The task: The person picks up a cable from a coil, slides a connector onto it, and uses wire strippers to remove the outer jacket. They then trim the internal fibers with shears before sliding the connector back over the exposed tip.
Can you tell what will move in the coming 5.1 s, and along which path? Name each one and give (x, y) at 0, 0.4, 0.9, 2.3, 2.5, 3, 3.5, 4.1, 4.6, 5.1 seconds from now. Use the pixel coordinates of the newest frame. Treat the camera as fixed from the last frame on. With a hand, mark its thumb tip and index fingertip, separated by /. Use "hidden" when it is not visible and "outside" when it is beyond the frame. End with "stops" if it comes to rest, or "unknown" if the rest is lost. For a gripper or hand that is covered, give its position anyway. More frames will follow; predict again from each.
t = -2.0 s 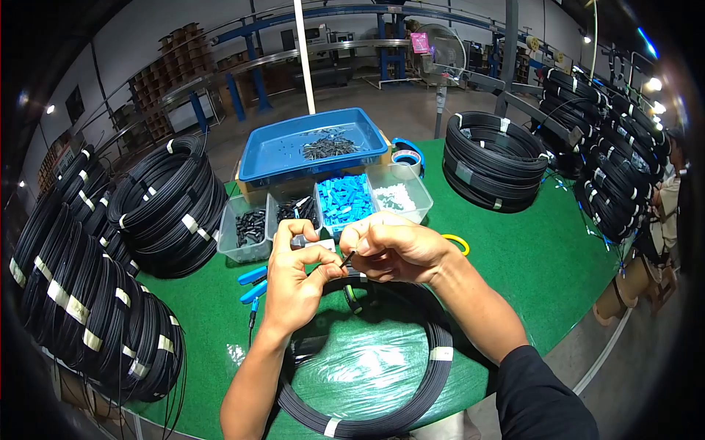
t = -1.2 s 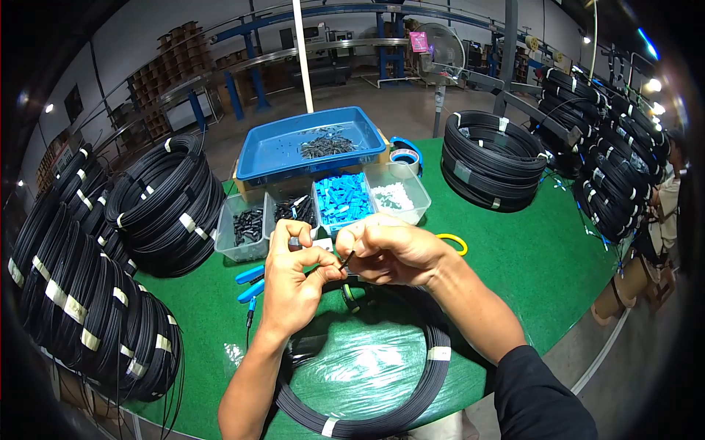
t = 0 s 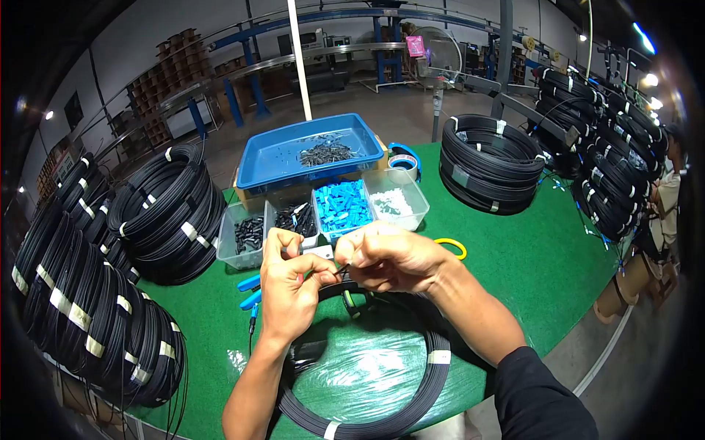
black cable (free end of coil): (340, 269) (339, 266) (342, 268) (329, 259) (325, 258) (332, 263) (330, 261) (343, 228) (329, 220) (340, 239)
left hand: (333, 278)/(331, 268) (330, 276)/(331, 266) (334, 278)/(335, 269) (329, 271)/(328, 264) (327, 269)/(324, 263) (328, 270)/(327, 265) (328, 271)/(326, 264) (337, 249)/(335, 239) (332, 235)/(328, 228) (292, 245)/(286, 225)
right hand: (351, 256)/(352, 263) (351, 252)/(352, 258) (349, 251)/(354, 256) (340, 238)/(341, 247) (338, 244)/(338, 256) (344, 243)/(339, 253) (341, 248)/(334, 255) (354, 210)/(351, 223) (342, 222)/(343, 209) (340, 242)/(341, 251)

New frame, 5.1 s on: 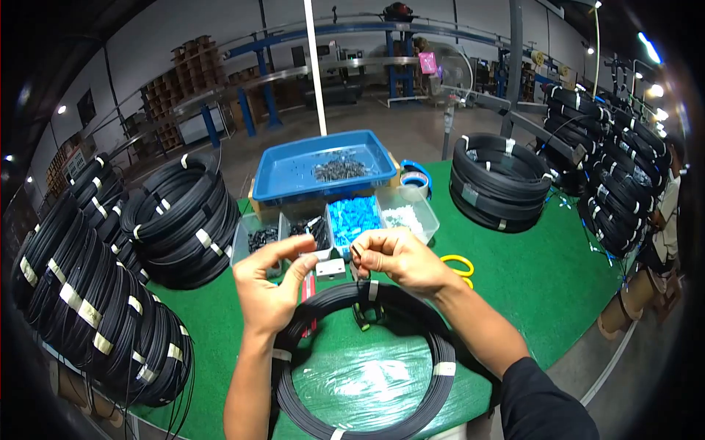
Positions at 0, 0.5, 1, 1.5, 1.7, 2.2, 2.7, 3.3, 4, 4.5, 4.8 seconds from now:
black cable (free end of coil): (357, 254) (351, 272) (352, 277) (350, 279) (350, 279) (352, 272) (349, 274) (347, 273) (362, 187) (348, 190) (350, 212)
left hand: (311, 258)/(306, 239) (338, 270)/(335, 253) (333, 273)/(329, 262) (336, 273)/(334, 266) (338, 276)/(336, 270) (339, 273)/(335, 266) (343, 274)/(339, 268) (342, 271)/(339, 271) (318, 170)/(314, 173) (312, 156)/(313, 147) (313, 200)/(311, 176)
right hand: (357, 257)/(358, 265) (357, 271)/(354, 281) (356, 276)/(351, 284) (355, 279)/(351, 286) (355, 282)/(351, 288) (354, 269)/(354, 279) (351, 270)/(351, 282) (346, 272)/(349, 278) (359, 180)/(358, 183) (342, 180)/(342, 183) (351, 213)/(347, 213)

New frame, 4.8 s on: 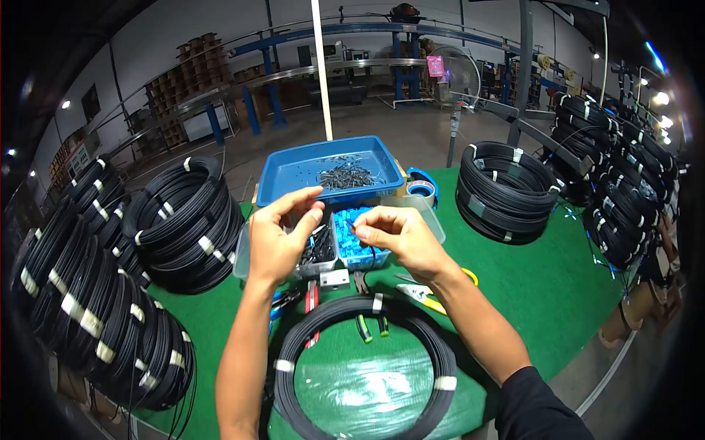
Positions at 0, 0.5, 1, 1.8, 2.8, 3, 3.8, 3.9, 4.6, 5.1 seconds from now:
black cable (free end of coil): (357, 230) (363, 296) (370, 299) (359, 303) (361, 293) (358, 292) (368, 305) (365, 300) (363, 306) (367, 313)
left hand: (319, 216)/(317, 190) (354, 311)/(352, 261) (348, 313)/(340, 261) (334, 308)/(331, 261) (360, 307)/(359, 295) (359, 304)/(359, 295) (362, 317)/(365, 310) (361, 316)/(360, 310) (359, 318)/(364, 317) (364, 319)/(366, 316)
right hand: (358, 232)/(353, 230) (371, 301)/(366, 293) (378, 305)/(373, 296) (367, 307)/(364, 299) (384, 287)/(385, 277) (392, 287)/(403, 246) (377, 294)/(374, 238) (405, 272)/(413, 209) (386, 322)/(375, 235) (378, 313)/(372, 233)

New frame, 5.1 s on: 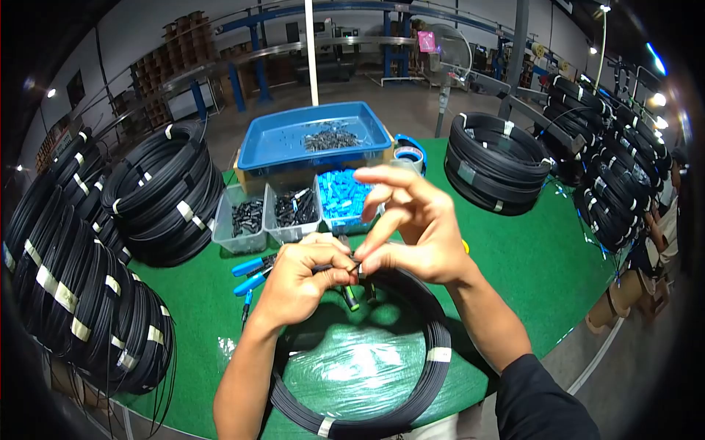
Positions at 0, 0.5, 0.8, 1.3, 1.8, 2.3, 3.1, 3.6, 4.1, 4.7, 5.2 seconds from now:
black cable (free end of coil): (355, 269) (354, 248) (359, 247) (342, 238) (333, 246) (347, 248) (345, 259) (350, 257) (330, 238) (356, 223) (374, 211)
left hand: (350, 279)/(353, 275) (351, 264)/(352, 256) (355, 265)/(357, 254) (349, 255)/(350, 243) (235, 224)/(231, 198) (272, 229)/(213, 159) (326, 265)/(296, 175) (331, 268)/(296, 178) (318, 249)/(303, 212) (364, 223)/(356, 234) (375, 210)/(369, 215)
right hand: (367, 266)/(360, 175) (358, 228)/(380, 166) (386, 216)/(411, 135) (364, 231)/(361, 191) (347, 263)/(344, 250) (353, 258)/(348, 247) (356, 265)/(354, 260) (359, 259)/(358, 257) (344, 250)/(345, 242) (439, 246)/(433, 219) (431, 264)/(425, 257)

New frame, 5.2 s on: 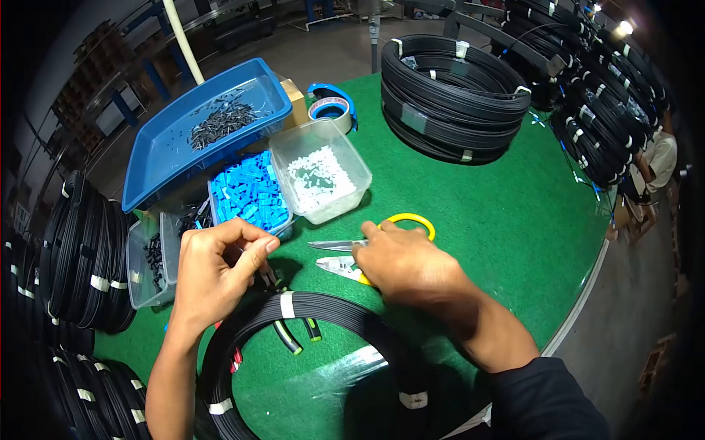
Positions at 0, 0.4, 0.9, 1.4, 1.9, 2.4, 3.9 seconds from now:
black cable (free end of coil): (271, 240) (204, 277) (190, 327) (173, 307) (173, 288) (188, 291) (190, 287)
yellow-handled wire strippers: (359, 272) (362, 269) (241, 273) (262, 225) (248, 247) (256, 248) (266, 263)
left hand: (270, 241)/(266, 246) (200, 275)/(215, 284) (184, 335)/(201, 335) (160, 310)/(190, 314) (166, 306)/(187, 296) (183, 314)/(209, 310) (186, 307)/(209, 308)
right hand: (383, 273)/(373, 262) (392, 281)/(380, 264) (260, 327)/(264, 317) (261, 277)/(261, 241) (245, 276)/(261, 261) (251, 277)/(267, 264) (247, 296)/(276, 275)

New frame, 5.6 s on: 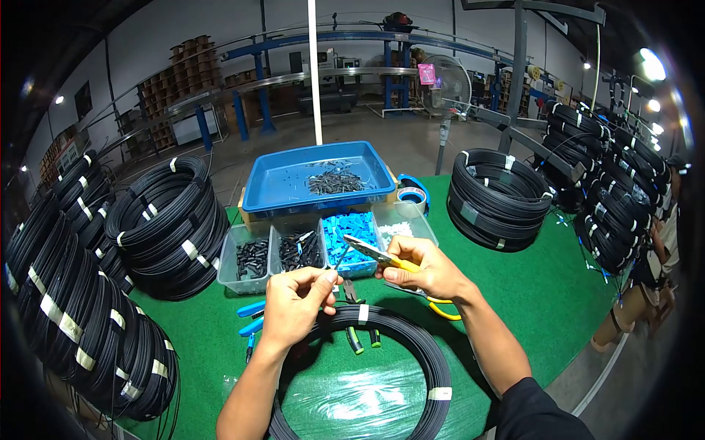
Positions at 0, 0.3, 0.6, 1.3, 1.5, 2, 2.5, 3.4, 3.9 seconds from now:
black cable (free end of coil): (339, 262) (340, 261) (343, 263) (338, 264) (329, 246) (322, 214) (320, 243) (319, 275) (329, 285)
yellow-handled wire strippers: (390, 261) (393, 260) (396, 259) (434, 225) (432, 197) (377, 164) (398, 194) (426, 307) hidden
left hand: (333, 273)/(340, 282) (335, 274)/(342, 281) (339, 277)/(346, 281) (336, 275)/(343, 283) (325, 251)/(334, 260) (321, 215)/(326, 227) (318, 246)/(325, 254) (328, 279)/(319, 270) (338, 290)/(294, 251)
right hand: (381, 274)/(399, 270) (385, 274)/(396, 266) (390, 271)/(402, 267) (424, 240)/(430, 236) (420, 217)/(431, 211) (387, 177)/(387, 170) (386, 214)/(397, 200) (399, 294)/(399, 269) (347, 301)/(341, 295)

